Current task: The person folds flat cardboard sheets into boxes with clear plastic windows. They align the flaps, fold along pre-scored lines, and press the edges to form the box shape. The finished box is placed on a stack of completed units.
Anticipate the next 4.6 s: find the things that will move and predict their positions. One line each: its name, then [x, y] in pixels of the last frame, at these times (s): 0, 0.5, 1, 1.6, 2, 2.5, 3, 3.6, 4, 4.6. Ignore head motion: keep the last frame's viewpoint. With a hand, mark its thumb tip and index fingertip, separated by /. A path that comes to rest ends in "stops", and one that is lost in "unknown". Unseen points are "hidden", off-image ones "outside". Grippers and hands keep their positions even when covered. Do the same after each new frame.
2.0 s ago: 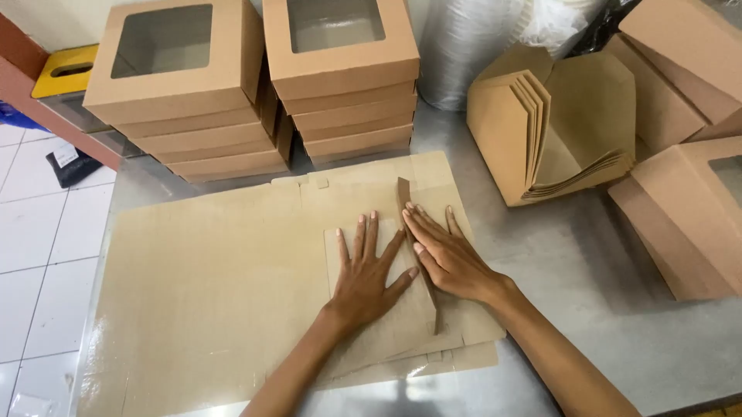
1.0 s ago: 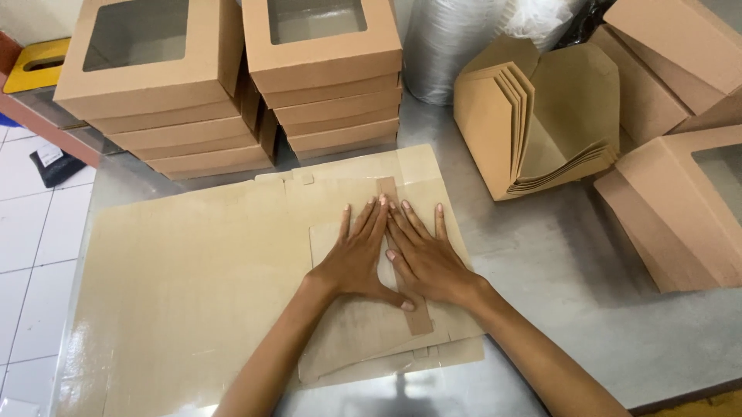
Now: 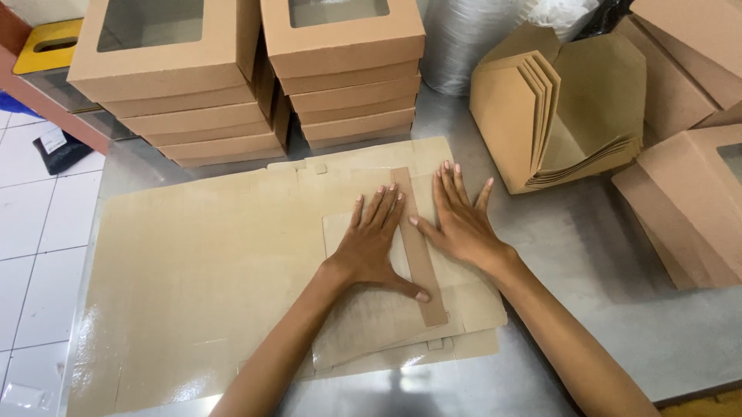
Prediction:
flat cardboard box sheet with clear window: [264, 284] [265, 284] [267, 277] [267, 275] [264, 274] [263, 278] [261, 279] [252, 290] [218, 282] [219, 244]
left hand: [427, 303]/[405, 199] [426, 302]/[406, 198] [427, 308]/[402, 196] [425, 307]/[399, 198] [424, 306]/[399, 197] [427, 308]/[398, 191] [350, 335]/[320, 245] [280, 392]/[275, 364] [149, 403]/[187, 323] [273, 102]/[259, 89]
right hand: [413, 219]/[436, 173] [426, 274]/[453, 212] [425, 223]/[446, 178] [409, 204]/[441, 162] [419, 247]/[449, 192] [428, 301]/[446, 224] [436, 255]/[401, 249] [434, 245]/[425, 231] [444, 270]/[439, 233] [443, 231]/[440, 231]

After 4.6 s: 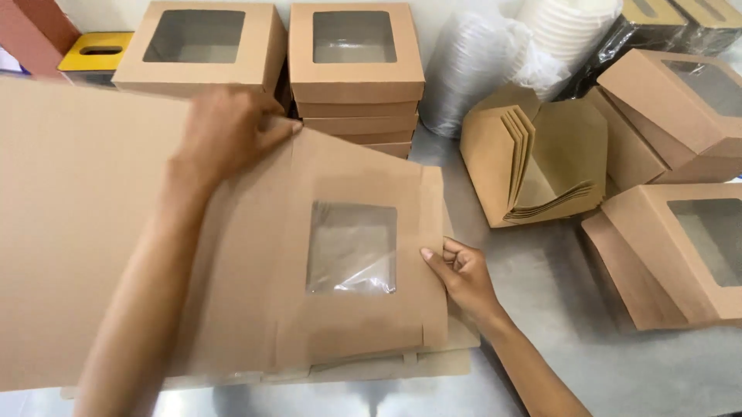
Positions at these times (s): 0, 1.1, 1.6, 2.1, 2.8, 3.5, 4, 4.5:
flat cardboard box sheet with clear window: [220, 243] [260, 279] [258, 283] [254, 282] stops
left hand: [288, 126]/[277, 114] [406, 294]/[405, 253] [415, 293]/[408, 248] [407, 272]/[405, 238] [405, 277]/[402, 241] [407, 295]/[395, 251] stops
right hand: [425, 255]/[423, 256] [431, 259]/[426, 244] [431, 254]/[423, 243] [417, 261]/[428, 225] [418, 256]/[419, 237] [408, 221]/[422, 221] [410, 262]/[427, 222] [421, 310]/[437, 255]

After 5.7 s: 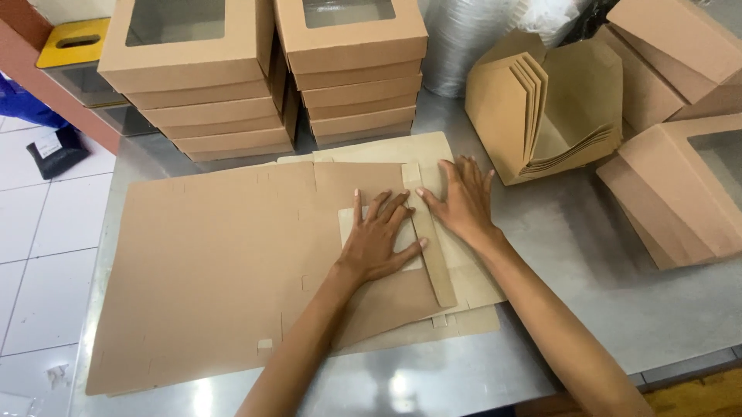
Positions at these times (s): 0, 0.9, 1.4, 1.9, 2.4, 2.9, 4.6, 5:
flat cardboard box sheet with clear window: [269, 261] [273, 260] [275, 267] [277, 264] [261, 264] [279, 218] [295, 276] [294, 297]
left hand: [427, 245]/[413, 215] [423, 239]/[413, 215] [389, 283]/[385, 236] [320, 356]/[320, 333] [257, 313]/[253, 314] [234, 122]/[218, 132] [205, 277]/[132, 268] [175, 351]/[101, 355]
right hand: [420, 190]/[441, 162] [453, 289]/[460, 239] [457, 270]/[439, 240] [474, 238]/[442, 245] [454, 230]/[440, 227] [475, 181]/[505, 213] [450, 204]/[469, 223] [446, 216]/[466, 229]

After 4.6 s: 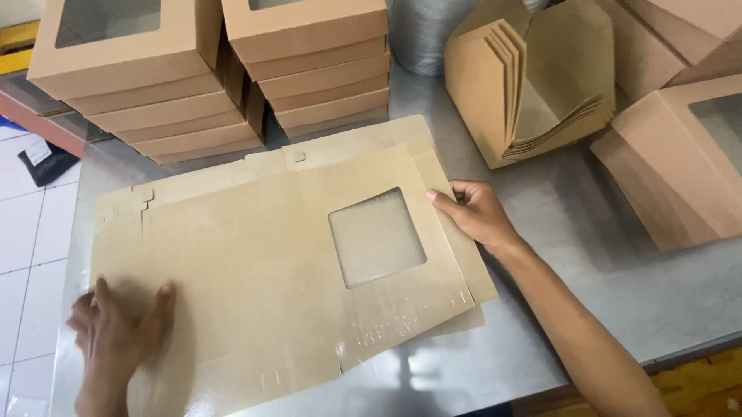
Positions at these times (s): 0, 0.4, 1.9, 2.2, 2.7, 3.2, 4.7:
flat cardboard box sheet with clear window: [264, 280] [266, 301] [236, 242] [236, 254] [223, 241] [249, 238] [252, 235]
left hand: [171, 287]/[97, 281] [150, 363]/[75, 371] [55, 277]/[66, 263] [58, 314]/[62, 299] [64, 283]/[58, 288] [272, 254]/[253, 219] [410, 259]/[418, 234]
right hand: [427, 193]/[448, 212] [423, 206]/[445, 219] [428, 192]/[432, 155] [435, 203]/[433, 167] [428, 188]/[440, 144] [441, 220]/[422, 183] [424, 241]/[422, 202]

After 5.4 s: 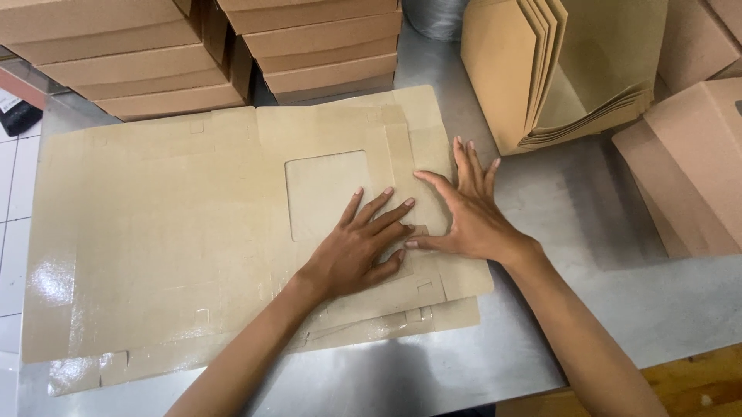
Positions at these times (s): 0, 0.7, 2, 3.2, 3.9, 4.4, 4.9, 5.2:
flat cardboard box sheet with clear window: [226, 222] [227, 222] [226, 225] [226, 228] [222, 228] [207, 233] stops
left hand: [402, 255]/[411, 234] [404, 255]/[413, 234] [403, 255]/[412, 234] [391, 148]/[401, 97] [389, 173]/[404, 144] [386, 202]/[394, 180] stops
right hand: [406, 248]/[413, 174] [426, 247]/[430, 169] [423, 243]/[433, 165] [411, 246]/[424, 169] [491, 299]/[528, 284] unknown

